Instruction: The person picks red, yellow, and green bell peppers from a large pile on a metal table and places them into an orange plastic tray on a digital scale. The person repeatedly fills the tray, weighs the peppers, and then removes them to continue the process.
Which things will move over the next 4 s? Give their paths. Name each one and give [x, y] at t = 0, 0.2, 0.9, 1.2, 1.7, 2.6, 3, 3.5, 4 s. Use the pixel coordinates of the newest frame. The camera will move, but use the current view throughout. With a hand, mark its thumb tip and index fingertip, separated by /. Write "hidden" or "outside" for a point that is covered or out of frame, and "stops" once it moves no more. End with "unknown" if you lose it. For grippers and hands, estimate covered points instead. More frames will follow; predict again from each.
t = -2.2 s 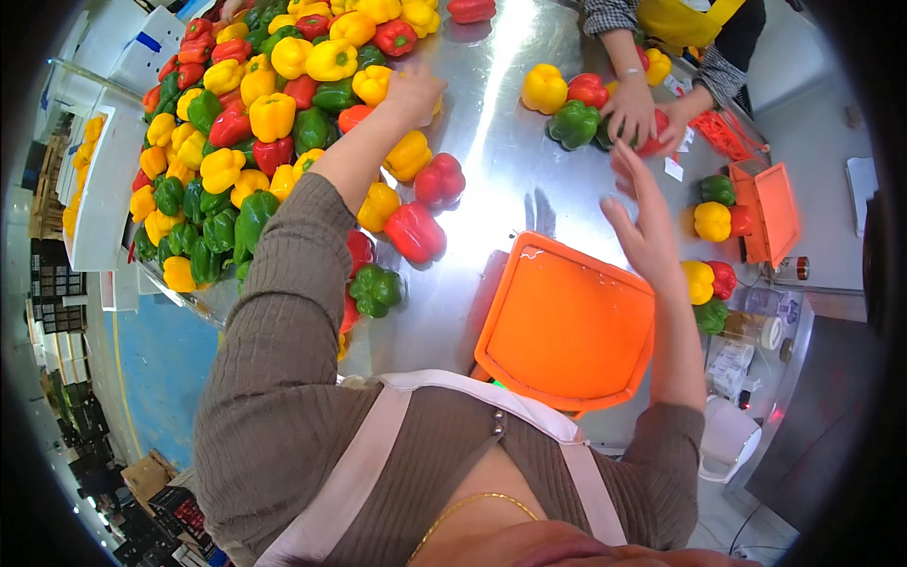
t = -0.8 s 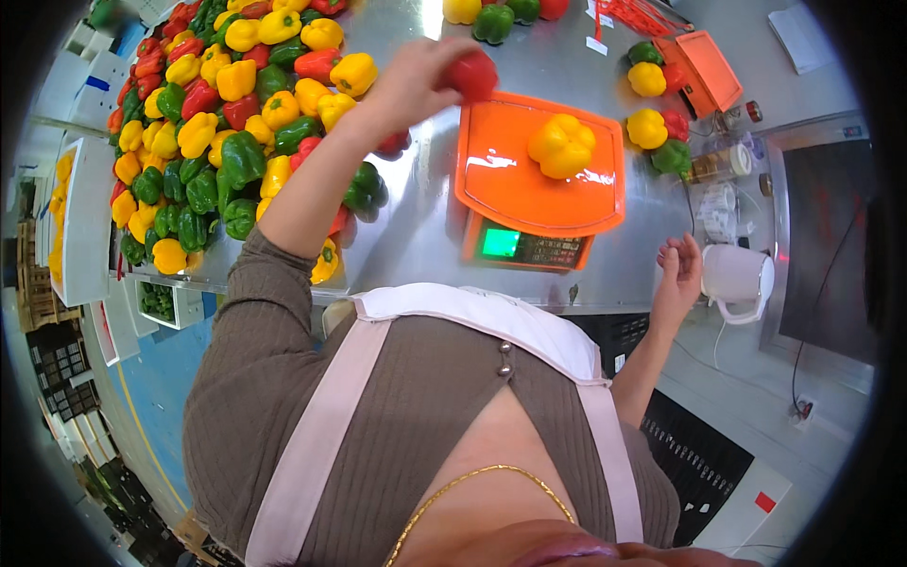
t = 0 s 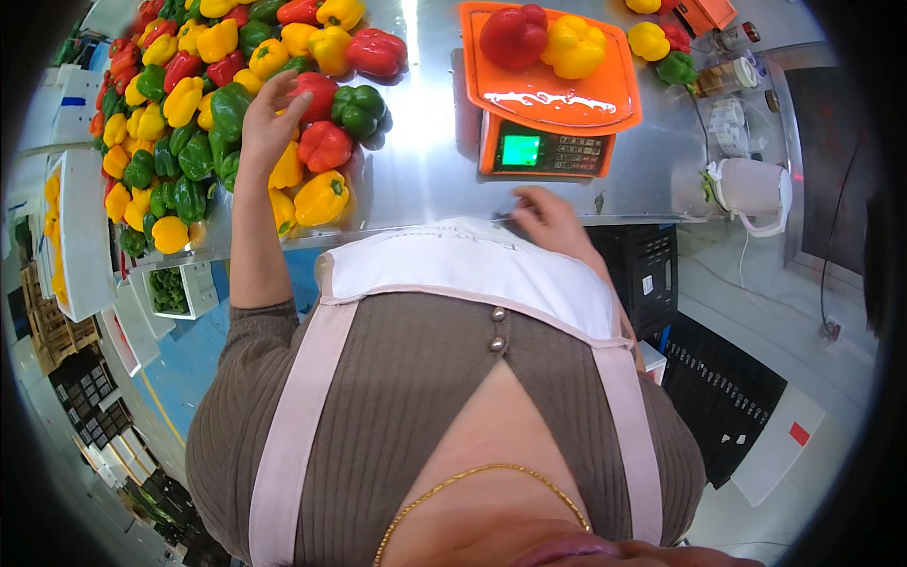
yellow bell pepper: [572, 47] [572, 47] [572, 47] [572, 47] [572, 47] [572, 47] [572, 47] [574, 38] [575, 28]
red bell pepper: [513, 37] [513, 37] [513, 37] [513, 37] [513, 37] [513, 37] [513, 37] [521, 31] [520, 20]
green bell pepper: [231, 111] [231, 111] [242, 98] [297, 77] [596, 105] [581, 98] [581, 98] [538, 82] [540, 70]
left hand: [307, 95]/[295, 74] [298, 130]/[288, 106] [255, 100]/[219, 96] [256, 76]/[285, 55] [411, 150]/[425, 146] [427, 202]/[430, 191] [417, 170]/[407, 119] [524, 115]/[500, 5] [529, 101]/outside
right hand: [517, 213]/[515, 194] [458, 219]/[454, 201] [433, 179]/[439, 181] [421, 165]/[427, 116] [572, 112]/[632, 83] [658, 157]/[660, 148] [646, 130]/[645, 117] [574, 65]/[601, 46] [561, 26]/[589, 10]

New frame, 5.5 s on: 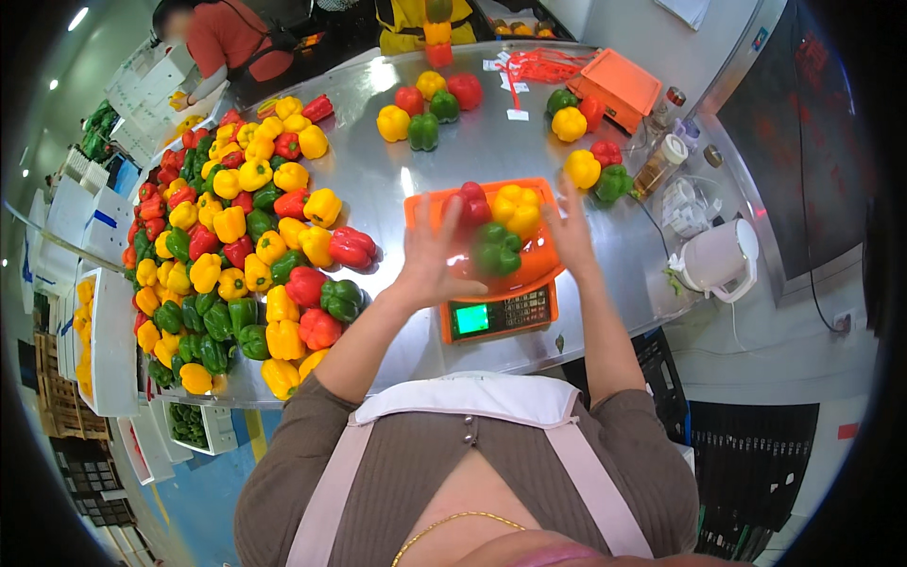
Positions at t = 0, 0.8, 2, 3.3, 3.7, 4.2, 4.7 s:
yellow bell pepper: [516, 210] [516, 210] [532, 123] [530, 133] stops
red bell pepper: [468, 208] [468, 208] [491, 106] [499, 120] stops
green bell pepper: [496, 249] [496, 249] [507, 144] stops
left hand: [478, 286]/[451, 196] [387, 299]/[326, 245] [501, 171]/[478, 93] [358, 277]/[344, 243] [262, 313]/[250, 291] [228, 273]/[205, 255] [230, 235]/[210, 210]
right hand: [542, 205]/[562, 178] [616, 274]/[625, 259] [533, 146]/[535, 101] [465, 312]/[456, 287] [372, 341]/[376, 345] [400, 336]/[404, 333] [401, 316]/[402, 310]

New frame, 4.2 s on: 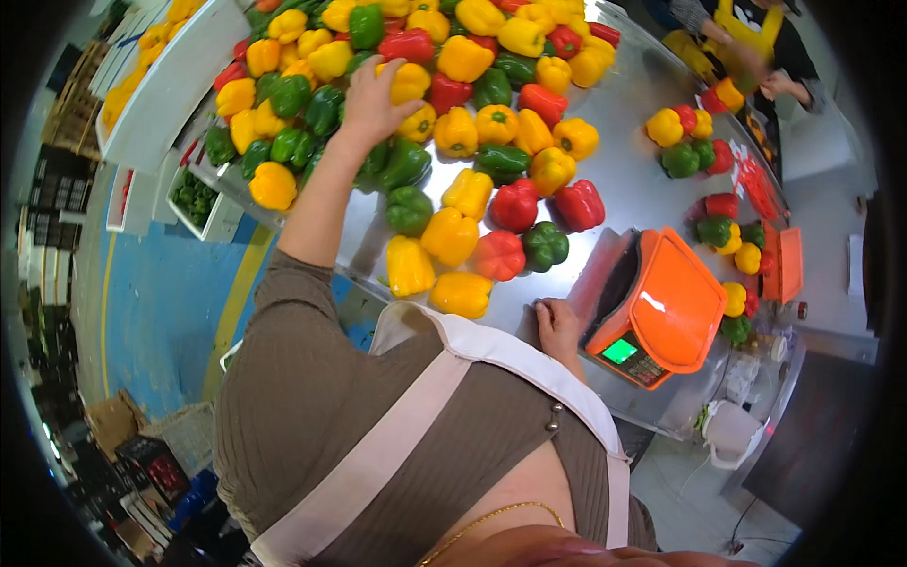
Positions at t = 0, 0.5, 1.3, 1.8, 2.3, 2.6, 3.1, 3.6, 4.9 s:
yellow bell pepper: hidden [434, 22] [502, 1] [661, 278] [688, 323] [687, 329] [687, 328] [685, 330] [685, 336]
yellow bell pepper: [463, 58] [463, 58] [463, 58] [463, 58] [479, 57] [456, 37] [392, 49] [336, 65] [336, 65]
yellow bell pepper: [522, 37] [522, 37] [522, 37] [522, 37] [522, 37] [522, 37] [522, 37] [536, 22] [416, 5]
left hand: [417, 105]/[403, 63] [447, 68]/[448, 24] outside [622, 264]/[625, 228] [494, 74]/[483, 45] [472, 31]/[445, 15] [376, 42]/[352, 30] [536, 52]/[518, 22] [535, 32]/[527, 10]
right hand: [540, 305]/[542, 303] [554, 288]/[557, 283] [552, 290]/[558, 283] [655, 284]/[690, 264] [700, 310]/[716, 308] [690, 327]/[725, 316] [685, 324]/[713, 324] [683, 331]/[710, 330] [683, 339]/[708, 337]

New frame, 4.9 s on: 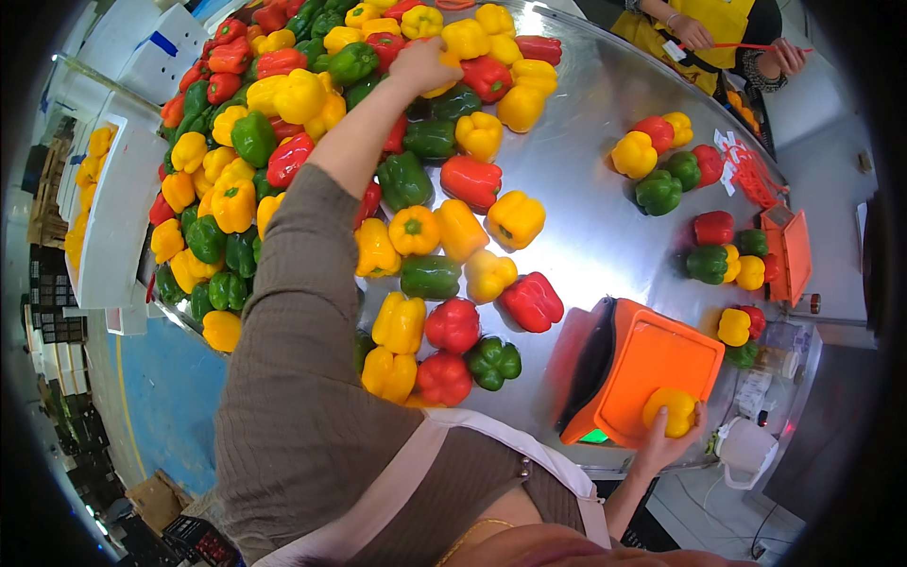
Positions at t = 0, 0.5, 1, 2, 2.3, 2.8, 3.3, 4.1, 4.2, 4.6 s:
yellow bell pepper: [670, 412] [669, 411] [668, 414] [674, 408] [686, 403] stops
red bell pepper: [486, 78] [496, 77] [480, 78] [656, 389] stops
small dark green bell pepper: [493, 361] [493, 361] [493, 361] [493, 361] [493, 361] [504, 351] [655, 421] [657, 384] [657, 384] [662, 395]
yellow bell pepper: [442, 74] [352, 105] stops
left hand: [455, 74]/[441, 46] [492, 85]/[473, 62] [491, 54]/[480, 43] [630, 407]/[680, 375] [469, 329]/[467, 281] [450, 384]/[458, 339] [446, 379]/[453, 336] [443, 377]/[452, 335] [442, 376]/[451, 333] [449, 382]/[459, 342]
right hand: [670, 412]/[699, 404] [670, 411]/[700, 403] [664, 416]/[696, 407] [666, 398]/[708, 386] [651, 443]/[685, 429] [496, 379]/[525, 328] [629, 444]/[680, 428] [657, 473]/[671, 467] [658, 472]/[672, 466] [645, 428]/[688, 412]

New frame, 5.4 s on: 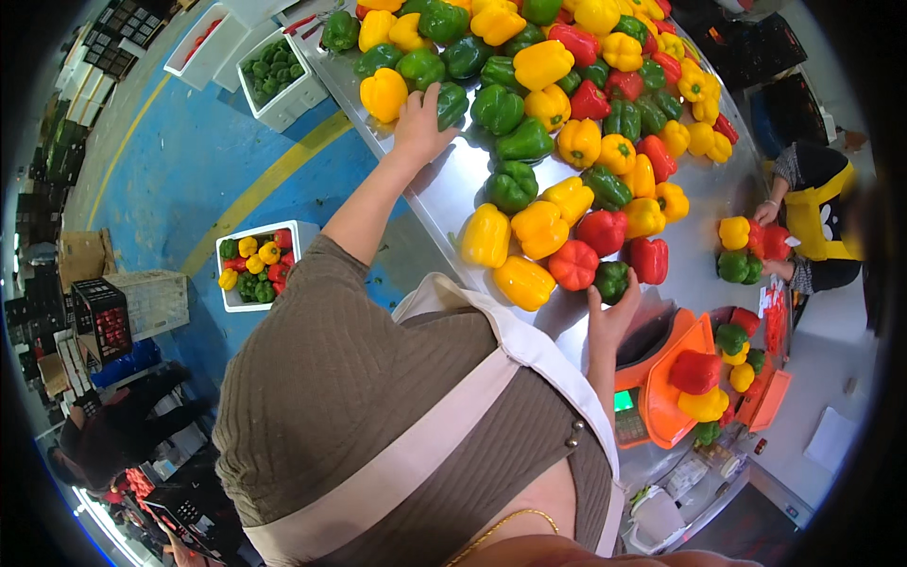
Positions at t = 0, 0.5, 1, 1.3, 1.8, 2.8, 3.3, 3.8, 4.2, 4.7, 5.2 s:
green bell pepper: [449, 105] [467, 105] [603, 257] [608, 262] [594, 266] [607, 275] [610, 265] [612, 260] [612, 265] stops
left hand: [454, 132]/[435, 86] [459, 100]/[458, 104] [579, 271]/[592, 244] [573, 260]/[588, 238] outside outside outside outside outside outside outside
right hand: [594, 289]/[632, 268] [609, 300]/[653, 274] [572, 286]/[626, 245] [570, 290]/[625, 252] [563, 289]/[612, 257] [594, 295]/[618, 280] [598, 288]/[621, 268] [602, 280]/[624, 262] [599, 284]/[622, 267] [590, 293]/[617, 276] [593, 286]/[619, 266]

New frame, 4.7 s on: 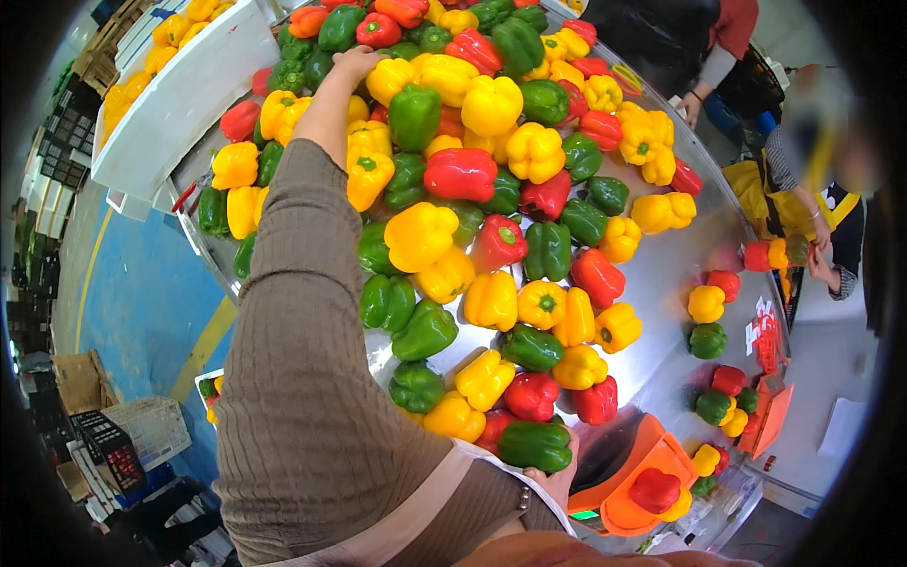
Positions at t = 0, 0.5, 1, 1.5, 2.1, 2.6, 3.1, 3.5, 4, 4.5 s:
green bell pepper: [536, 445] [536, 439] [574, 459] [531, 502] [525, 496] [535, 492] [510, 364] [459, 316] [478, 328] [480, 332]
large green bell pepper: [385, 55] [350, 31] [527, 308] [632, 521] [639, 528] [639, 528] [639, 528] [639, 528] [639, 528] [640, 505]
left hand: [389, 57]/[370, 48] [321, 24]/[353, 9] [474, 263]/[541, 275] [602, 520]/[651, 500] [553, 512]/[604, 490] [512, 509]/[562, 475] [509, 390]/[519, 328] [474, 341]/[453, 283] [473, 344]/[485, 297] [476, 348]/[488, 305]
right hand: [518, 468]/[558, 426] [522, 459]/[558, 417] [558, 481]/[594, 440] [505, 511]/[548, 492] [507, 505]/[538, 481] [536, 510]/[544, 475] [508, 491]/[520, 472] [524, 493]/[538, 475] [605, 513]/[627, 507] [630, 503]/[663, 496]

